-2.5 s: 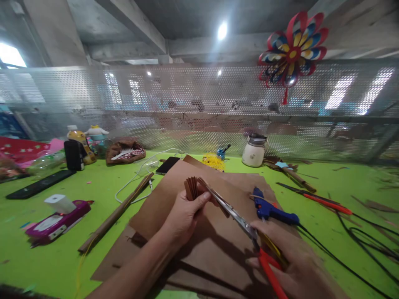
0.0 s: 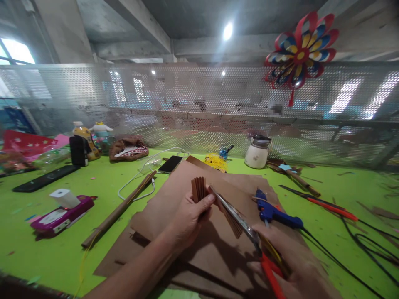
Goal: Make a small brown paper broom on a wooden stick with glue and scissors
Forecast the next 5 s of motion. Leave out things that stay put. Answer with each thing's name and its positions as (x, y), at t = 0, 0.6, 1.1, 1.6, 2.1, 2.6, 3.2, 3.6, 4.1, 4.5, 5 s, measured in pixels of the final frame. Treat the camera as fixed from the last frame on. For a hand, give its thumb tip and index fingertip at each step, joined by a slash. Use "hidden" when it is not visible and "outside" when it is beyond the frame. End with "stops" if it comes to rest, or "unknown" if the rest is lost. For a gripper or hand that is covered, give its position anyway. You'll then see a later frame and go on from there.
scissors with red and yellow handles: (257, 241) (258, 243) (261, 237) (302, 197) (305, 206) (322, 224) stops
folded brown paper bundle: (198, 189) (200, 190) (200, 191) (205, 194) (207, 198) (218, 207) (224, 215) (224, 212) (216, 202) (212, 199) (211, 195)
pleated brown paper piece: (228, 217) (230, 220) (230, 220) (217, 226) (214, 221) (226, 230) (230, 233) (231, 229) (229, 223) (228, 220) (227, 217)
left hand: (215, 195)/(212, 194) (219, 196)/(213, 196) (218, 196)/(213, 196) (217, 201)/(216, 198) (222, 208)/(220, 203) (233, 223)/(236, 222) (238, 226)/(242, 236) (238, 222)/(244, 232) (233, 213)/(233, 212) (229, 208)/(227, 209) (224, 201)/(221, 205)
right hand: (257, 262)/(254, 231) (256, 263)/(252, 232) (259, 252)/(255, 226) (299, 203)/(301, 192) (309, 207)/(306, 199) (233, 213)/(233, 214) (241, 214)/(238, 208) (241, 217)/(241, 222) (242, 215)/(244, 219) (242, 217)/(246, 224) (241, 221)/(247, 229)

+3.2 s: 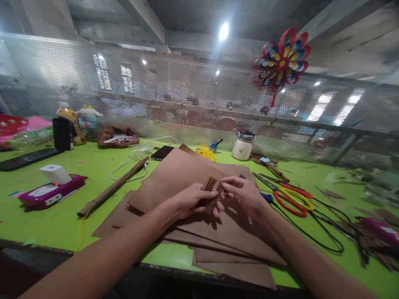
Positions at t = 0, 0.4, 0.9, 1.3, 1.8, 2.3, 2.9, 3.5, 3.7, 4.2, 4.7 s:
folded brown paper bundle: (210, 185) (210, 184) (204, 178) (201, 175) (200, 173) (205, 177) (197, 172) (199, 172) (200, 172) (200, 172) (203, 175)
pleated brown paper piece: (214, 199) (215, 197) (214, 193) (213, 191) (212, 189) (214, 192) (218, 183) (219, 184) (220, 182) (221, 181) (221, 185)
left hand: (221, 192)/(223, 201) (221, 190)/(225, 199) (217, 184)/(218, 186) (215, 181)/(213, 184) (211, 176)/(208, 182) (215, 181)/(213, 183) (208, 173)/(206, 183) (212, 178)/(212, 183) (213, 179)/(213, 183) (213, 179)/(215, 180) (216, 184)/(218, 184)
right hand: (224, 185)/(222, 183) (223, 186)/(223, 193) (225, 186)/(226, 191) (224, 188)/(227, 195) (223, 190)/(228, 197) (222, 192)/(221, 197) (234, 184)/(225, 180) (233, 187)/(221, 181) (235, 188)/(224, 174) (236, 187)/(229, 173) (227, 186)/(227, 174)

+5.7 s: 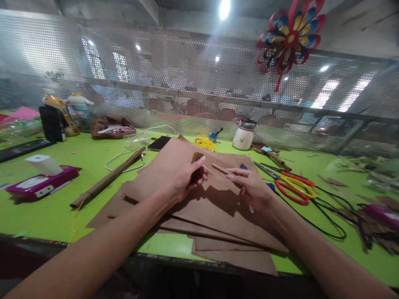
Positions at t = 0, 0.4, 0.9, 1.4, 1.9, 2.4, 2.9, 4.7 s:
folded brown paper bundle: (196, 161) (198, 163) (199, 162) (203, 167) (202, 166) (209, 173) (193, 161) (205, 168)
pleated brown paper piece: (222, 176) (221, 176) (222, 176) (221, 175) (218, 180) (217, 199) (218, 170) (213, 183)
left hand: (204, 159)/(207, 173) (210, 168)/(208, 175) (211, 167)/(208, 174) (216, 172)/(215, 175) (213, 175)/(214, 173) (219, 185)/(220, 184) (206, 162)/(203, 169) (217, 169)/(219, 178)
right hand: (227, 177)/(224, 172) (227, 178)/(225, 175) (228, 177)/(225, 173) (226, 175)/(230, 174) (225, 175)/(228, 184) (225, 177)/(229, 185) (233, 168)/(232, 173) (215, 189)/(212, 191)

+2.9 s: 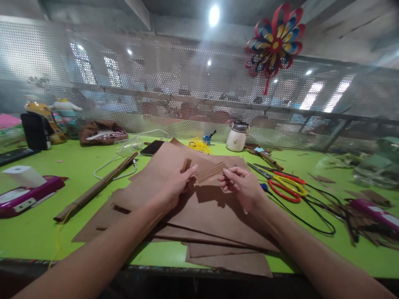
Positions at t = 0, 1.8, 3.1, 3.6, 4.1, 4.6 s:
scissors with red and yellow handles: (279, 183) (279, 183) (277, 180) (278, 171) (217, 173) hidden
folded brown paper bundle: (186, 166) (197, 172) (186, 164) (176, 163) (163, 158) (161, 157)
pleated brown paper piece: (211, 174) (206, 187) (206, 169) (196, 164) (185, 152) (186, 150)
left hand: (199, 167)/(197, 173) (210, 173)/(213, 182) (202, 170)/(197, 169) (193, 164)/(191, 168) (182, 154)/(178, 160) (180, 153)/(179, 157)
right hand: (225, 171)/(225, 176) (208, 194)/(206, 195) (284, 186)/(274, 178) (281, 175)/(277, 169) (217, 167)/(213, 175) unknown

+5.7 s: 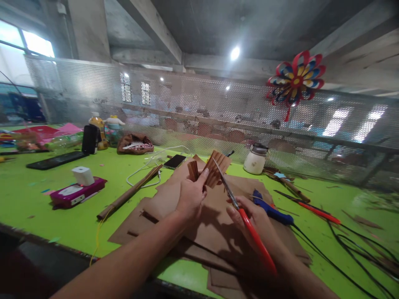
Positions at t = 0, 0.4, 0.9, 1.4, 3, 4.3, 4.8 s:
folded brown paper bundle: (193, 171) (193, 171) (199, 174) stops
pleated brown paper piece: (216, 168) (216, 167) (223, 173) (224, 173) (224, 174) (229, 176) (227, 177)
left hand: (211, 170)/(208, 175) (210, 170)/(209, 174) (218, 173)/(216, 177) (218, 174)/(217, 176) (219, 175)/(219, 177) (221, 177)/(220, 178) (221, 176)/(218, 180)
right hand: (228, 209)/(227, 206) (228, 210)/(226, 208) (230, 209)/(228, 205) (232, 207)/(229, 205) (233, 207)/(229, 204) (232, 209)/(230, 206) (234, 207)/(233, 214)

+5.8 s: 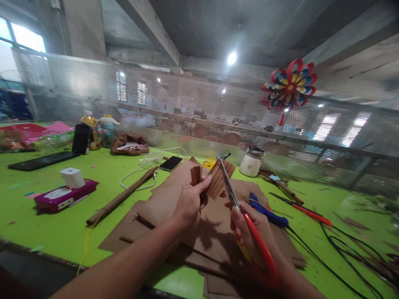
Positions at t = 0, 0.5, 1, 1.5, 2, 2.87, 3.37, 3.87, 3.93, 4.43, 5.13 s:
scissors with red and yellow handles: (239, 213) (240, 212) (241, 210) (241, 209) (242, 209) (243, 209) (243, 208) (243, 207) (243, 207) (253, 197) (286, 185)
folded brown paper bundle: (196, 175) (194, 174) (199, 177) (201, 179) (201, 179) (200, 179) (202, 179) (202, 179) (202, 179) (203, 178) (215, 187)
pleated brown paper piece: (220, 179) (216, 178) (220, 183) (221, 186) (219, 185) (219, 186) (220, 186) (220, 186) (220, 186) (218, 186) (226, 196)
left hand: (214, 177)/(214, 183) (212, 177)/(214, 182) (216, 181)/(217, 188) (218, 184)/(220, 191) (216, 185)/(219, 193) (216, 185)/(219, 194) (218, 186)/(221, 193) (218, 185)/(221, 194) (218, 186)/(221, 194) (219, 186)/(221, 193) (230, 199)/(226, 203)

